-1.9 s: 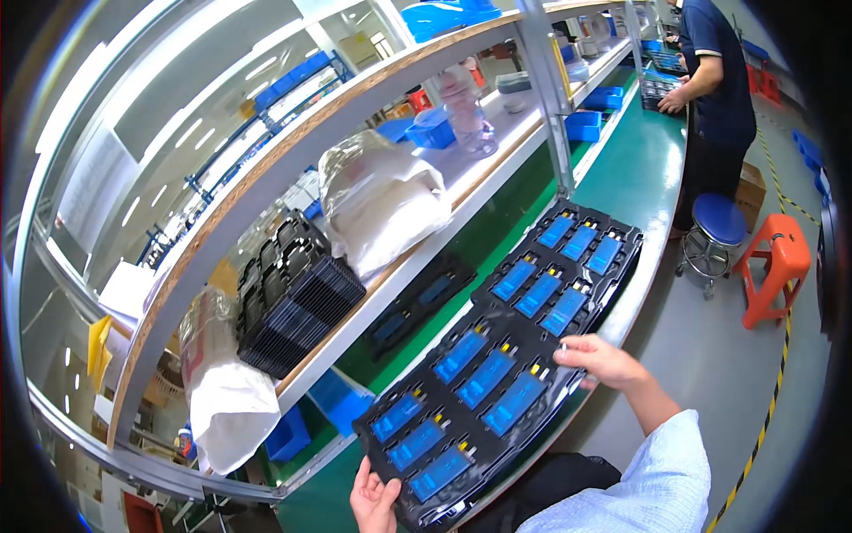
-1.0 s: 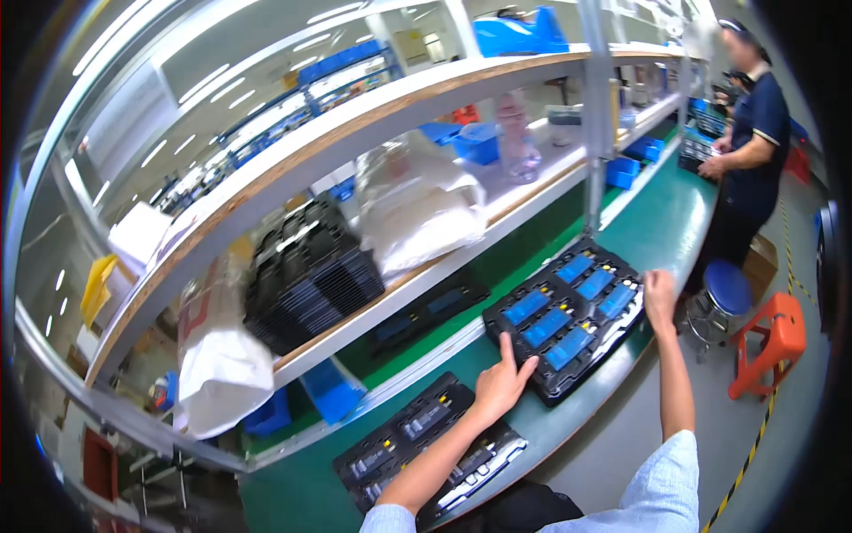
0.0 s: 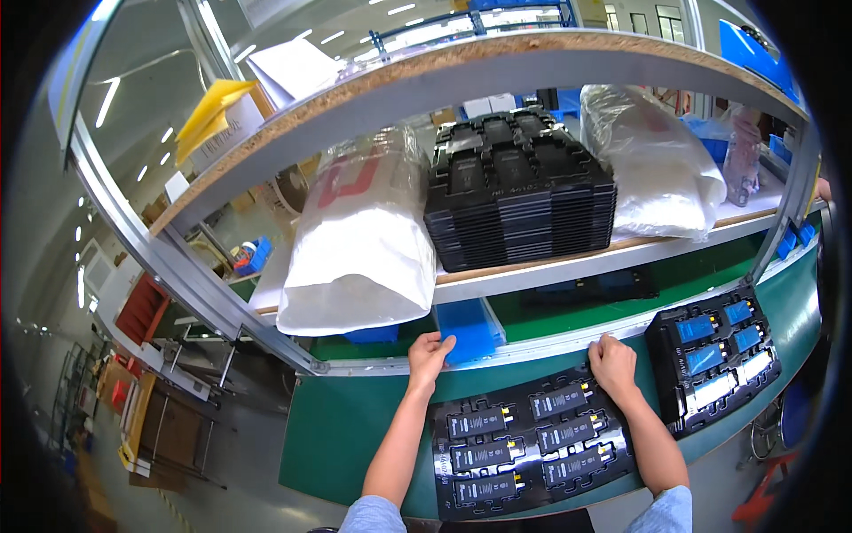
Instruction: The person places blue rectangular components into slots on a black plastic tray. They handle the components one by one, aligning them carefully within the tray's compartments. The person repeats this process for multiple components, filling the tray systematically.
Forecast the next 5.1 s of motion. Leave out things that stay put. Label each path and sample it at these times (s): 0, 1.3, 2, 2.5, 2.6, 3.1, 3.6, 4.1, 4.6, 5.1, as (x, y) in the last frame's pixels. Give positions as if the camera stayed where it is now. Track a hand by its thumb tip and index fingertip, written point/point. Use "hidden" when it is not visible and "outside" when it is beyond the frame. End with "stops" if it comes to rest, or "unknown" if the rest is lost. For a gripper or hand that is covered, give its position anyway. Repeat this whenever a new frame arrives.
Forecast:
long clear backing sheet with blue films: hidden (468, 333) (531, 357) (533, 352) (536, 357) (544, 365) (537, 361) (425, 412) (447, 404) (459, 395)
small blue rectangular film: hidden hidden hidden hidden hidden (552, 382) (560, 384) (593, 361) (586, 370) (566, 396)
left hand: (454, 337)/(444, 336) (438, 329)/(442, 322) (528, 374)/(509, 335) (533, 387)/(537, 373) (533, 385)/(537, 379) (536, 382)/(529, 395) (536, 381)/(519, 393) (426, 399)/(410, 419) (514, 432)/(503, 427) (521, 438)/(520, 416)
right hand: (596, 345)/(604, 354) (595, 346)/(604, 356) (561, 386)/(560, 388) (567, 386)/(571, 383) (567, 383)/(573, 373) (564, 385)/(562, 390) (573, 380)/(569, 378) (612, 356)/(608, 362) (603, 360)/(601, 368) (586, 382)/(587, 389)

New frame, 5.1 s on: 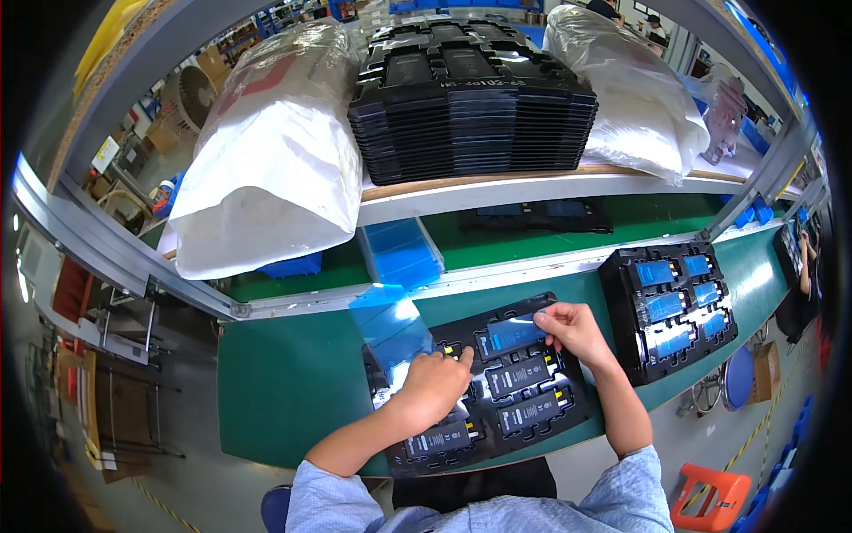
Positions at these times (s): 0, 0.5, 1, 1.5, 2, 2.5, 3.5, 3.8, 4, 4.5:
long clear backing sheet with blue films: (394, 332) (393, 331) (395, 330) (402, 330) (407, 327) (474, 327) (496, 318) (491, 317) (441, 320) (395, 382)
small blue rectangular film: hidden hidden hidden hidden hidden hidden (512, 330) (515, 335) (524, 322) (530, 365)
left hand: (468, 379)/(465, 353) (468, 380)/(466, 352) (465, 379)/(465, 351) (471, 378)/(472, 349) (469, 376)/(479, 350) (494, 373)/(517, 336) (498, 341)/(489, 340) (504, 340)/(479, 345) (489, 341)/(455, 353) (455, 423)/(462, 397)
right hand: (537, 317)/(537, 324) (526, 327)/(528, 332) (523, 326)/(527, 331) (523, 326)/(526, 330) (521, 329)/(526, 324) (511, 367)/(505, 340) (529, 341)/(526, 335) (535, 333)/(530, 329) (552, 317)/(547, 320) (557, 355)/(553, 358)

